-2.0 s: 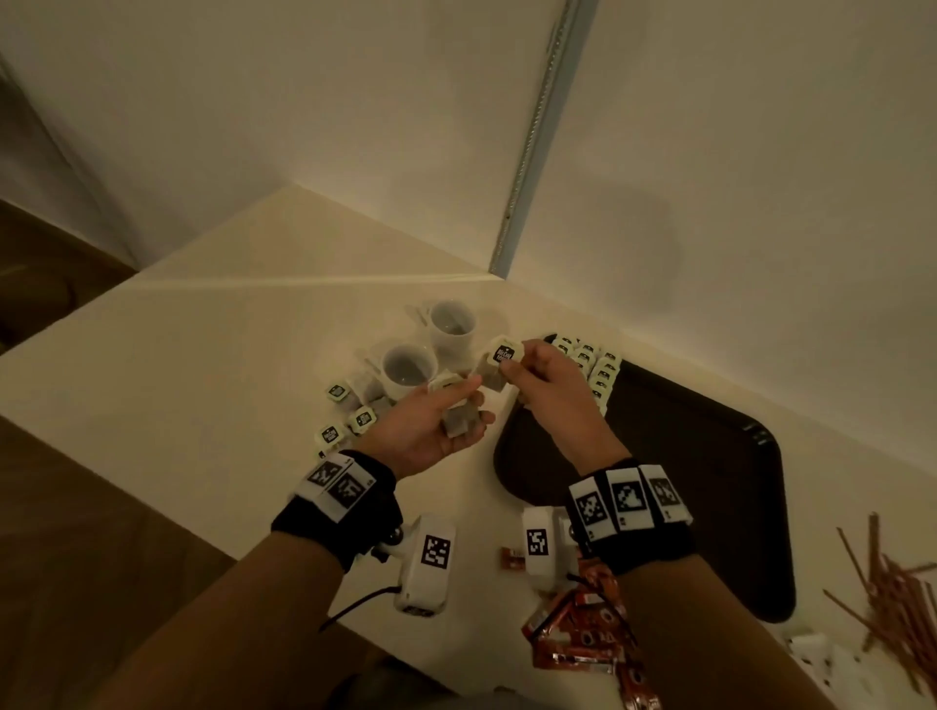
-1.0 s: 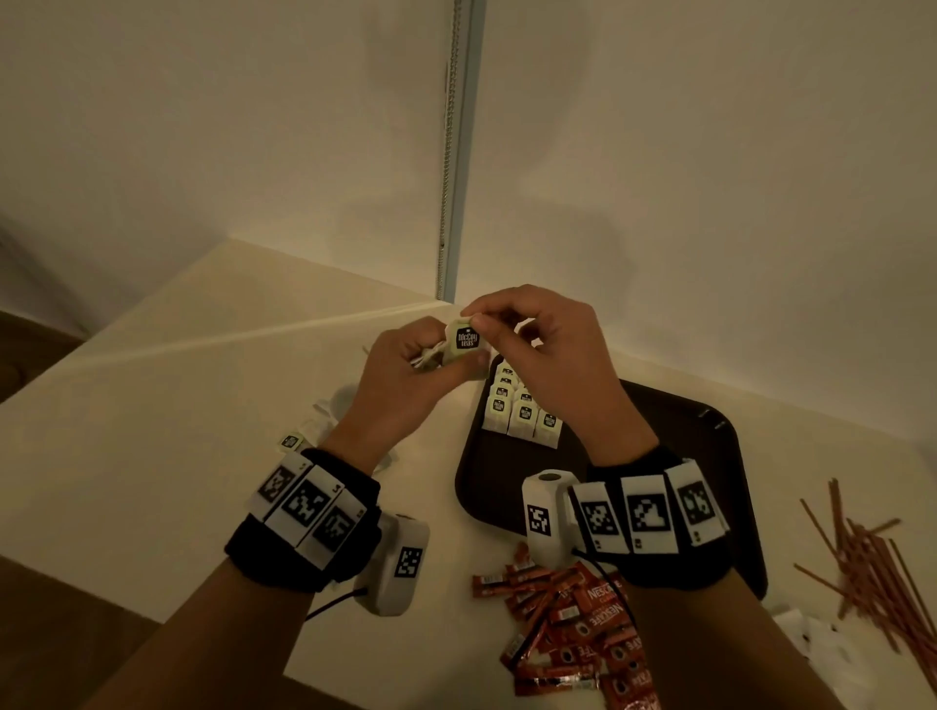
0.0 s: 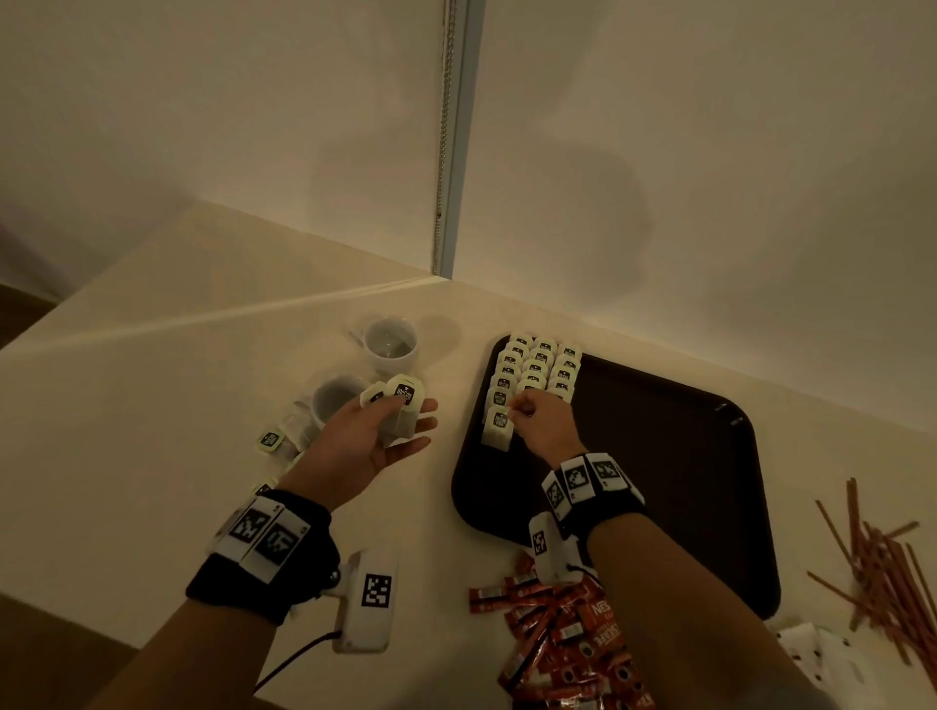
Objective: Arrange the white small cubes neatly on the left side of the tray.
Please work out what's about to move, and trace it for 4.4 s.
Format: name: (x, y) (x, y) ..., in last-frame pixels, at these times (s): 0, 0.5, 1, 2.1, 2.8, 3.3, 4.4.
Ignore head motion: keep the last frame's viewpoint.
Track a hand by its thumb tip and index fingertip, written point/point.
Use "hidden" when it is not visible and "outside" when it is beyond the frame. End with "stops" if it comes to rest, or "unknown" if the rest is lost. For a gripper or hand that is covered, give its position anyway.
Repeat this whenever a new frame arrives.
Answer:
white tea bag with tag: (403, 405) (410, 402) (441, 372) (526, 401) (524, 426) stops
white tea bag with tag: (373, 397) (376, 400) (401, 375) (409, 409) (415, 412) (451, 373) (535, 380)
left hand: (400, 393)/(418, 389) (410, 394)/(416, 388) (447, 370)/(444, 360) (416, 401)/(427, 399) (417, 403)/(428, 396) (461, 372)/(470, 361) (475, 439)/(477, 409)
right hand: (511, 410)/(511, 406) (509, 401)/(509, 399) (447, 358)/(441, 355) (535, 381)/(528, 378) (537, 411)/(536, 410) (454, 352)/(451, 348) (547, 365)/(539, 356)

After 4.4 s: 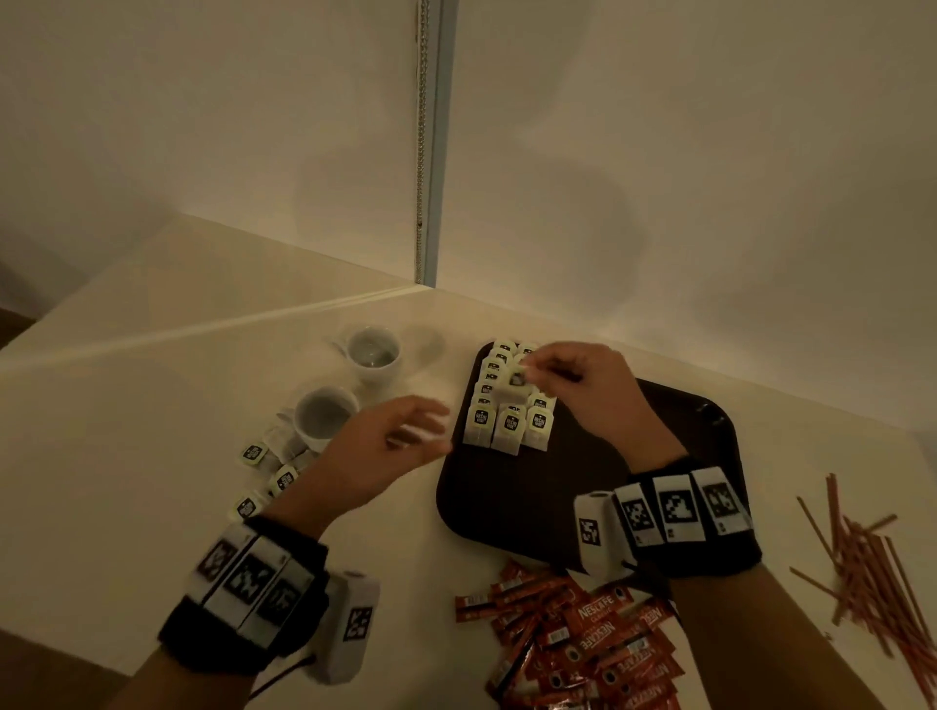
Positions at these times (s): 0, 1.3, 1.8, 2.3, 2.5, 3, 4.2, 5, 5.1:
white tea bag with tag: (514, 385) (536, 441) stops
white tea bag with tag: hidden (339, 472) (338, 494) (365, 512) (374, 509) (359, 426) (471, 353) (504, 391) (506, 413)
white tea bag with tag: hidden (246, 510) (251, 508) (217, 509) (224, 493) (361, 474) (440, 363) (417, 415) (396, 420)
left hand: (454, 445)/(456, 415) (233, 596)/(236, 576) (269, 511)/(236, 505) (222, 486)/(209, 493) (231, 467)/(233, 459) (349, 406)/(405, 420) (504, 368)/(496, 344) (423, 410)/(434, 389) (401, 407)/(415, 393)
right hand: (524, 369)/(517, 361) (426, 440)/(425, 435) (353, 497)/(342, 476) (363, 523)/(372, 500) (373, 524)/(379, 506) (347, 435)/(361, 413) (467, 341)/(463, 330) (505, 369)/(506, 363) (509, 395)/(506, 388)

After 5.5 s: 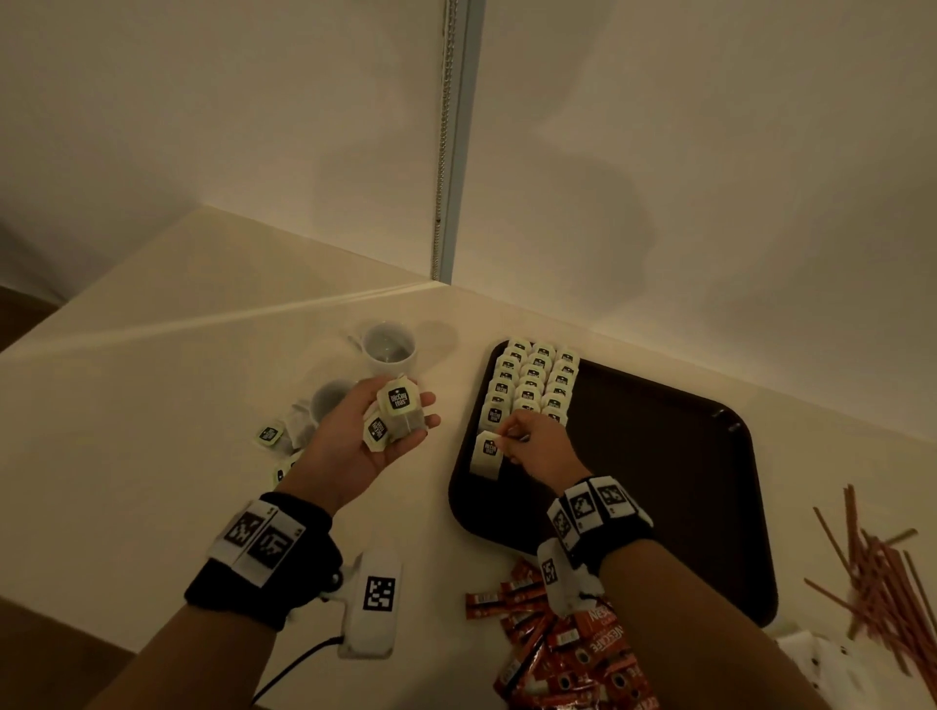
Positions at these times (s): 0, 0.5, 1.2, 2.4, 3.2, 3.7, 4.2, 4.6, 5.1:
white tea bag with tag: (488, 454) (491, 435) stops
white tea bag with tag: (403, 405) (409, 405) (449, 357) (520, 468) (519, 441) stops
white tea bag with tag: (376, 429) (383, 427) (416, 369) (438, 384) (436, 393) (466, 340) (477, 312) (486, 337) (512, 360)
left hand: (390, 374)/(418, 380) (388, 369)/(425, 380) (469, 376)/(463, 357) (440, 390)/(441, 378) (431, 391)/(436, 386) (459, 330)/(462, 305) (472, 315)/(477, 272) (490, 348)/(495, 328) (523, 376)/(532, 373)
right hand: (499, 441)/(500, 436) (500, 421)/(504, 415) (446, 350)/(452, 343) (530, 451)/(525, 447) (530, 427)/(532, 425) (468, 322)/(460, 313) (491, 295)/(488, 281) (496, 314)/(492, 297) (511, 331)/(507, 319)

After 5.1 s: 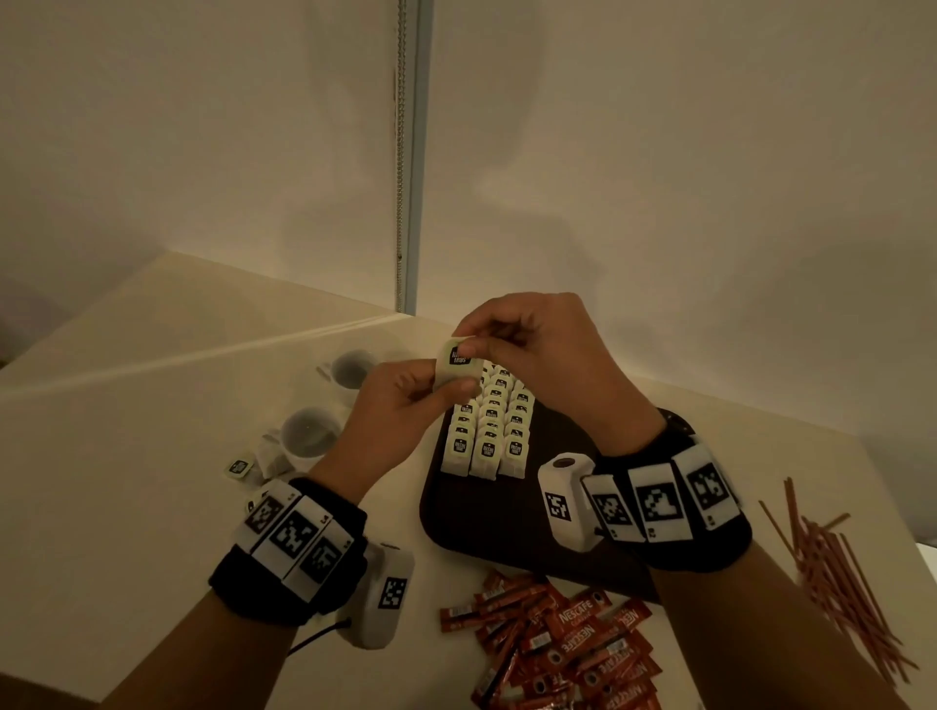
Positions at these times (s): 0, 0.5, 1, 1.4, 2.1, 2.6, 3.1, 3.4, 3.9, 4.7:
white tea bag with tag: (458, 365) (522, 465) (512, 471) stops
white tea bag with tag: hidden hidden (268, 592) (268, 592) (268, 592) (310, 572) (349, 470) (332, 440) (388, 396) (437, 363)
white tea bag with tag: hidden (276, 495) (276, 495) (276, 495) (276, 495) (284, 496) (253, 484) (316, 461) (344, 426) (400, 356)
white tea bag with tag: hidden (255, 508) (255, 508) (255, 508) (230, 506) hidden hidden hidden hidden (385, 350)
left hand: (473, 382)/(481, 379) (379, 542)/(395, 511) outside/(249, 687) outside/(247, 687) (247, 510)/(233, 495) (281, 496)/(248, 491) (280, 486)/(245, 499) (314, 445)/(323, 427) (373, 350)/(422, 361) (446, 349)/(447, 338)
right hand: (459, 342)/(456, 333) (529, 451)/(524, 444) (519, 459)/(519, 454) (517, 453)/(518, 448) (271, 588)/(273, 551) (305, 582)/(305, 562) (336, 485)/(343, 481) (343, 441)/(340, 437) (397, 393)/(402, 369) (441, 339)/(430, 333)

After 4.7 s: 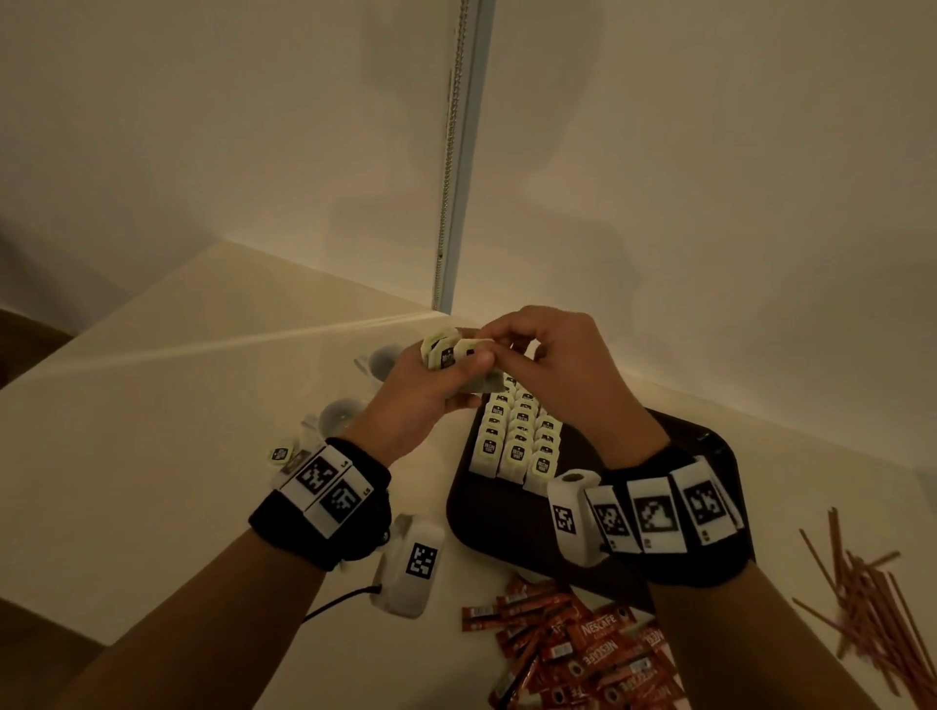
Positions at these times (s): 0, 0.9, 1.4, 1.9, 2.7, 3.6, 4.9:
white tea bag with tag: (480, 363) (509, 357) (522, 407) (484, 473) (483, 465) stops
white tea bag with tag: (444, 354) (461, 367) (407, 417) (392, 423) (416, 421) (477, 346) (513, 475)
white tea bag with tag: (429, 347) (444, 362) hidden hidden hidden (429, 356) (394, 401)
left hand: (490, 350)/(490, 339) (508, 373)/(507, 364) (416, 400)/(441, 404) (385, 380)/(430, 404) (405, 381)/(446, 403) (478, 355)/(477, 337) (395, 387)/(408, 379)
right hand: (484, 340)/(473, 333) (514, 325)/(505, 324) (533, 386)/(526, 384) (493, 460)/(494, 457) (435, 408)/(435, 392) (483, 318)/(475, 317) (522, 461)/(522, 457)

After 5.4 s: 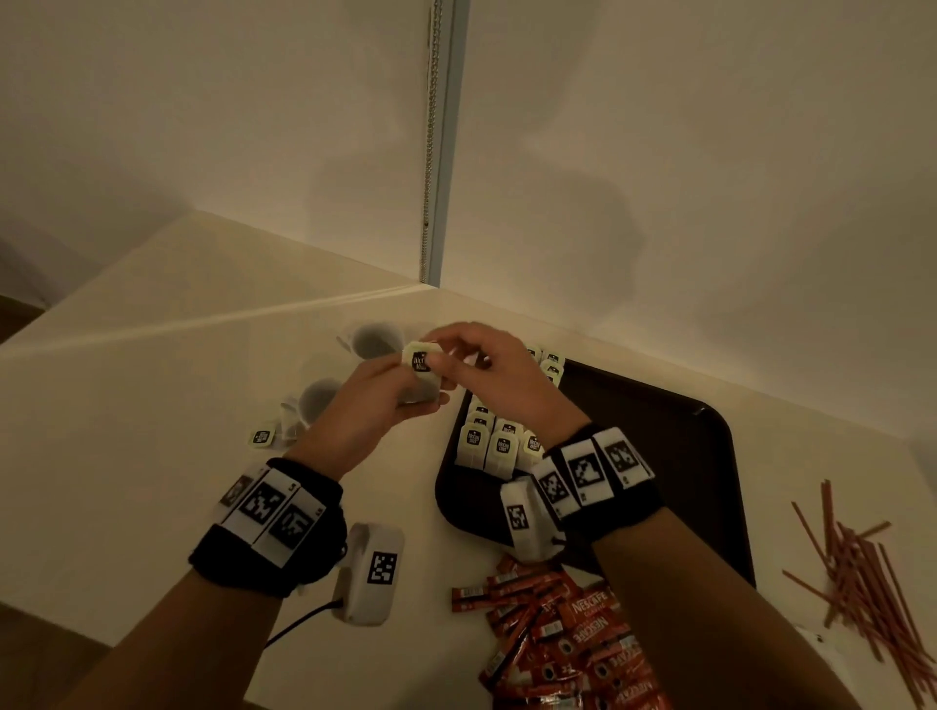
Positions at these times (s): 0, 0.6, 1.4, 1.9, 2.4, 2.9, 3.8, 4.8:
white tea bag with tag: (422, 370) (448, 325) (465, 329) (533, 426) (532, 469) (530, 465) (525, 458) (525, 458)
white tea bag with tag: hidden hidden hidden hidden (321, 457) (321, 457) (365, 497) (418, 360)
white tea bag with tag: (269, 435) (269, 435) (269, 435) (269, 435) (269, 435) (269, 435) (279, 427) (335, 366)
left hand: (425, 378)/(448, 367) (456, 334)/(465, 303) (472, 337)/(479, 318) (392, 484)/(411, 466) (208, 703)/(225, 680) (214, 594)/(223, 564) (284, 440)/(267, 434) (385, 397)/(400, 330)
right hand: (433, 353)/(426, 343) (459, 303)/(451, 298) (480, 304)/(472, 296) (542, 410)/(530, 399) (543, 455)/(542, 452) (478, 422)/(482, 418) (360, 488)/(355, 477) (417, 335)/(404, 328)

